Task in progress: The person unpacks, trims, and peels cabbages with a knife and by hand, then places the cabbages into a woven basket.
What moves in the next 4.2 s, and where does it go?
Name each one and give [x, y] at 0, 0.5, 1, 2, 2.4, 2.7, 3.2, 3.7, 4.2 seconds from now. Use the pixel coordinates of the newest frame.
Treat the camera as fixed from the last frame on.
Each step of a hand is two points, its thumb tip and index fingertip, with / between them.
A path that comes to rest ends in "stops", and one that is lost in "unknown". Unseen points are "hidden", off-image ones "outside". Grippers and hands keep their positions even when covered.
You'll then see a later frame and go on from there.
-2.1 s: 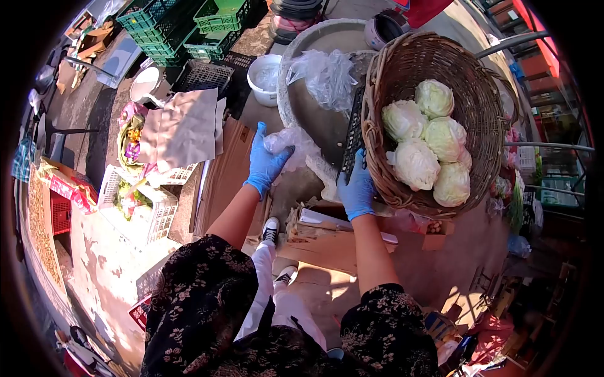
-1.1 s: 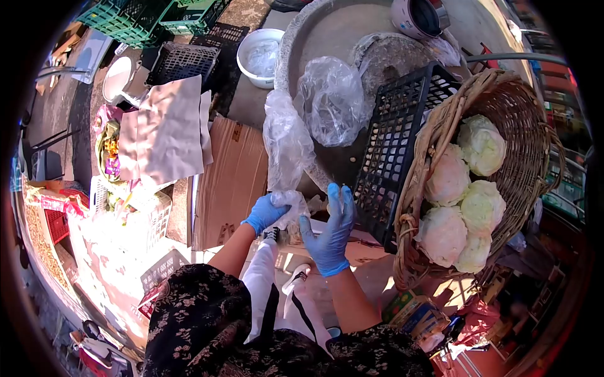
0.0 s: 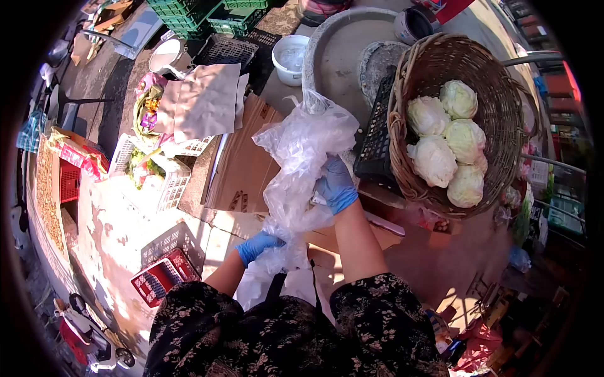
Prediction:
crumpled clear plastic bag: [286, 221] outside [182, 359] [144, 351] outside outside outside [153, 364] [122, 342]
clear plastic carrier bag: [311, 137] [421, 306] [426, 356] outside outside outside outside outside [177, 358]
left hand: [282, 244]/[287, 233] [298, 370]/[307, 348] [170, 314]/[179, 299] [117, 293]/[123, 276] [133, 328]/[142, 315] [229, 375]/[222, 335] outside [189, 332]/[190, 316] [141, 328]/[144, 318]
right hand: [322, 153]/[312, 143] [356, 312]/[360, 297] [371, 336]/[376, 334] outside outside [232, 375]/[228, 375] [287, 359]/[276, 351] outside [189, 348]/[157, 335]

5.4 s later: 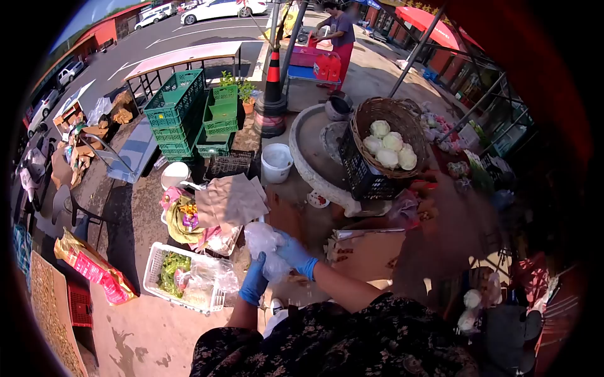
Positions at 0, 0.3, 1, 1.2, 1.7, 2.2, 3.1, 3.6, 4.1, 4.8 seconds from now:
clear plastic carrier bag: [266, 248] [365, 267] [468, 309] [474, 312] [502, 315] [502, 305] [496, 289] hidden hidden hidden
left hand: [261, 252]/[271, 247] [370, 266]/[374, 264] [453, 308]/[455, 310] [465, 314]/[466, 316] [498, 291]/[497, 290] [498, 280]/[497, 279] [495, 267]/[494, 269] [488, 274]/[486, 275] [478, 298]/[484, 291] [473, 306]/[471, 308]
right hand: [271, 248]/[270, 229] [369, 266]/[373, 248] [469, 331]/[484, 316] [472, 324]/[482, 314] [498, 322]/[502, 320] [502, 308]/[502, 307] [492, 290]/[496, 290] [502, 300]/[502, 299] [480, 320]/[484, 321] [476, 323]/[474, 326]

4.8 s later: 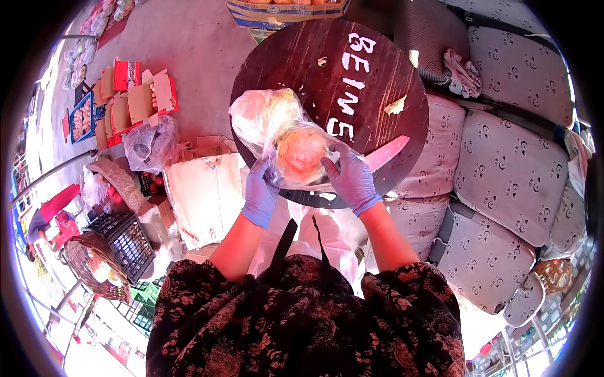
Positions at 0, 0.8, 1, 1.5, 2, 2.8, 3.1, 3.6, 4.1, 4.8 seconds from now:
pale cabbage head: [303, 155] [303, 153] [310, 145] [354, 111] [336, 107] [327, 131] [321, 132] [326, 131] [327, 127] [321, 127]
kitchen knife with wooden handle: [381, 156] [381, 156] [381, 156] [381, 156] [381, 156] [388, 161] [337, 148] [328, 153] [327, 133] [344, 129]
left hand: [263, 158]/[273, 154] [267, 152]/[275, 145] [263, 150]/[271, 138] [277, 155]/[278, 149] [342, 128]/[340, 77] [337, 153]/[322, 101] [333, 159]/[323, 112] [335, 155]/[323, 107] [338, 153]/[325, 104] [335, 151]/[319, 100]
right hand: [325, 160]/[335, 155] [314, 155]/[325, 137] [336, 148]/[329, 133] [387, 122]/[362, 110] [350, 168]/[361, 169] [373, 183]/[371, 184] [356, 184]/[361, 188] [350, 187]/[356, 192] [352, 170]/[357, 173] [354, 156]/[356, 159]

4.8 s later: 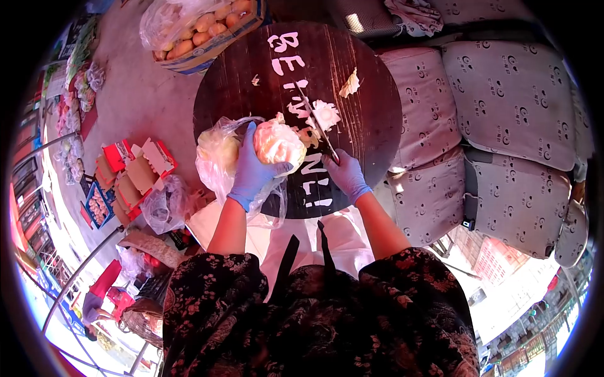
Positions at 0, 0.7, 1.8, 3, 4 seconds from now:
pale cabbage head: [279, 145] [261, 160] [215, 254] outside outside
kitchen knife with wooden handle: [319, 127] [330, 120] [327, 89] [327, 89] hidden
loose cabbage leaves: hidden hidden [263, 107] [195, 295] [187, 293]
left hand: [293, 167]/[261, 124] [250, 185]/[243, 149] [225, 283]/[184, 221] outside outside
right hand: [325, 157]/[331, 158] [321, 146]/[294, 144] [235, 242]/[230, 219] outside [199, 374]/[200, 367]

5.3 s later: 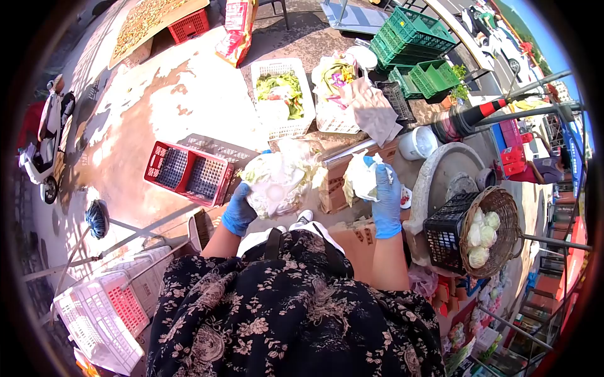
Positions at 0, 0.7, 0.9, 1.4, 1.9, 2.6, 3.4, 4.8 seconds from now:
pale cabbage head: [277, 181] [235, 76] [233, 46] [247, 3] [237, 5] [267, 21] [281, 24] [229, 5]
loose cabbage leaves: [363, 177] [327, 69] stops
left hand: [243, 184]/[266, 164] [211, 71]/[231, 72] [218, 41]/[234, 40] outside [223, 12]/[243, 12] [250, 25]/[265, 26] [269, 32]/[288, 16] [220, 13]/[236, 5]
right hand: [381, 166]/[370, 161] [295, 36]/[301, 41] [283, 33]/[286, 37] [245, 9]/outside [241, 3]/outside [278, 13]/[287, 5] [293, 30]/[304, 18] outside

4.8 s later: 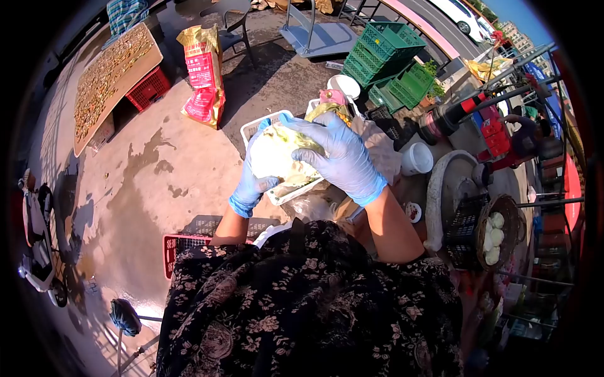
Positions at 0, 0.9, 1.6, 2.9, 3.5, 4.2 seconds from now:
pale cabbage head: [284, 156] [286, 144] [291, 144] [290, 136] [394, 191] [451, 354]
left hand: [279, 177]/[269, 127] [251, 140]/[282, 131] [279, 142]/[279, 129] [258, 135]/[280, 127] [373, 191]/[372, 161] [455, 353]/[457, 338]
right hand: [301, 151]/[297, 119] [304, 166]/[307, 125] [347, 112]/[342, 119] [324, 125]/[318, 108] [394, 219]/[426, 180] [448, 365]/[459, 355]

